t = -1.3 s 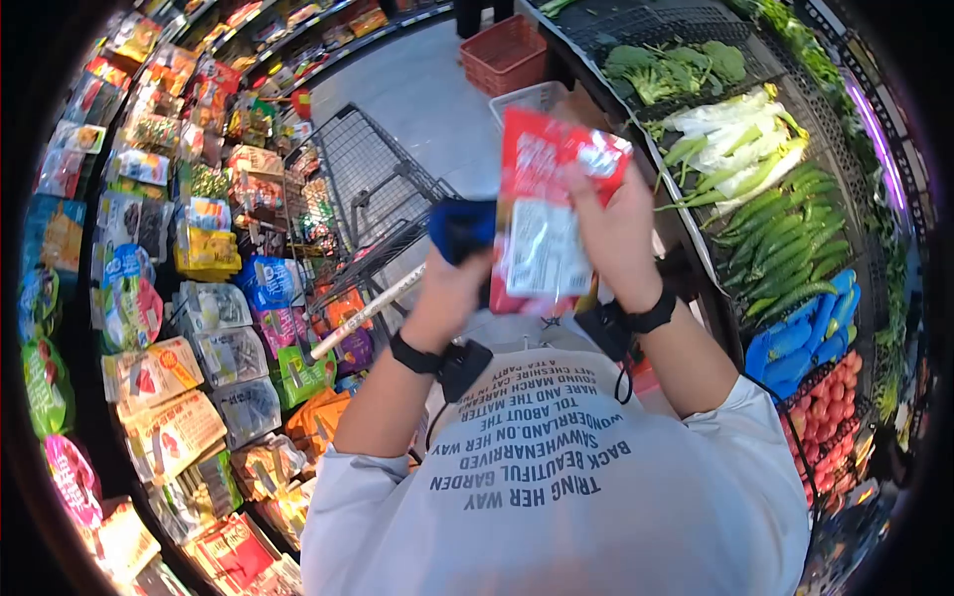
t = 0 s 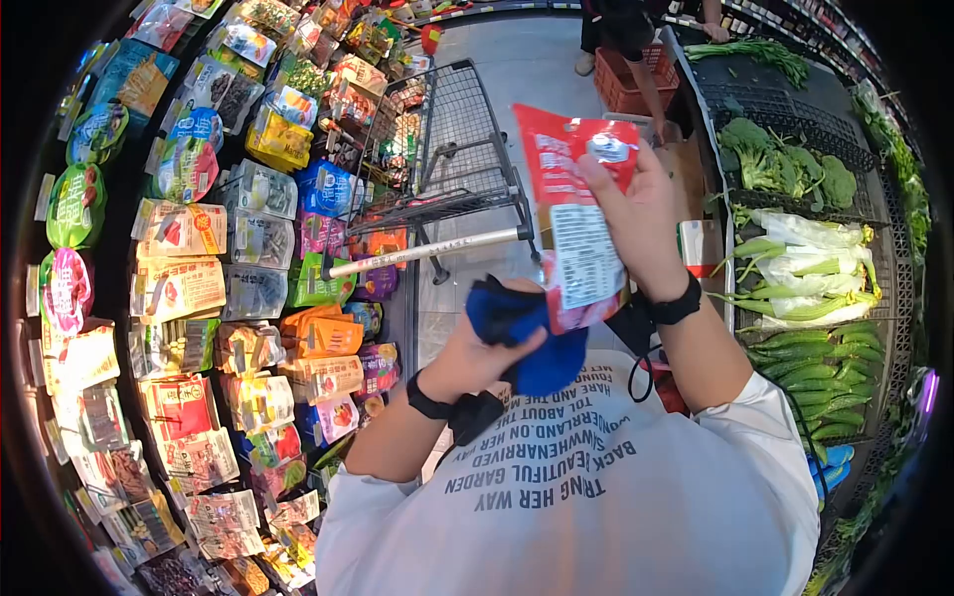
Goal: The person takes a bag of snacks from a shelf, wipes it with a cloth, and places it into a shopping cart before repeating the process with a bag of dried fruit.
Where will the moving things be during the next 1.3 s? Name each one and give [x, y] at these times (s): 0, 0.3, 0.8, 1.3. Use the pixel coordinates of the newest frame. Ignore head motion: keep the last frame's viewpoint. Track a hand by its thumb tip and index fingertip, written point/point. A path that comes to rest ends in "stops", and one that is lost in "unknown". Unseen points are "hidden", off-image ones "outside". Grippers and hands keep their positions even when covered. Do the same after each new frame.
red dried fruit bag: [575, 218] [556, 234] [563, 239] [509, 316]
blue cloth: [525, 331] [480, 285] [455, 290] [448, 277]
left hand: [534, 321]/[527, 280] [486, 274]/[483, 241] [464, 278]/[476, 250] [456, 274]/[465, 245]
right hand: [583, 170]/[586, 147] [559, 187]/[567, 160] [587, 207]/[607, 198] [524, 300]/[549, 282]

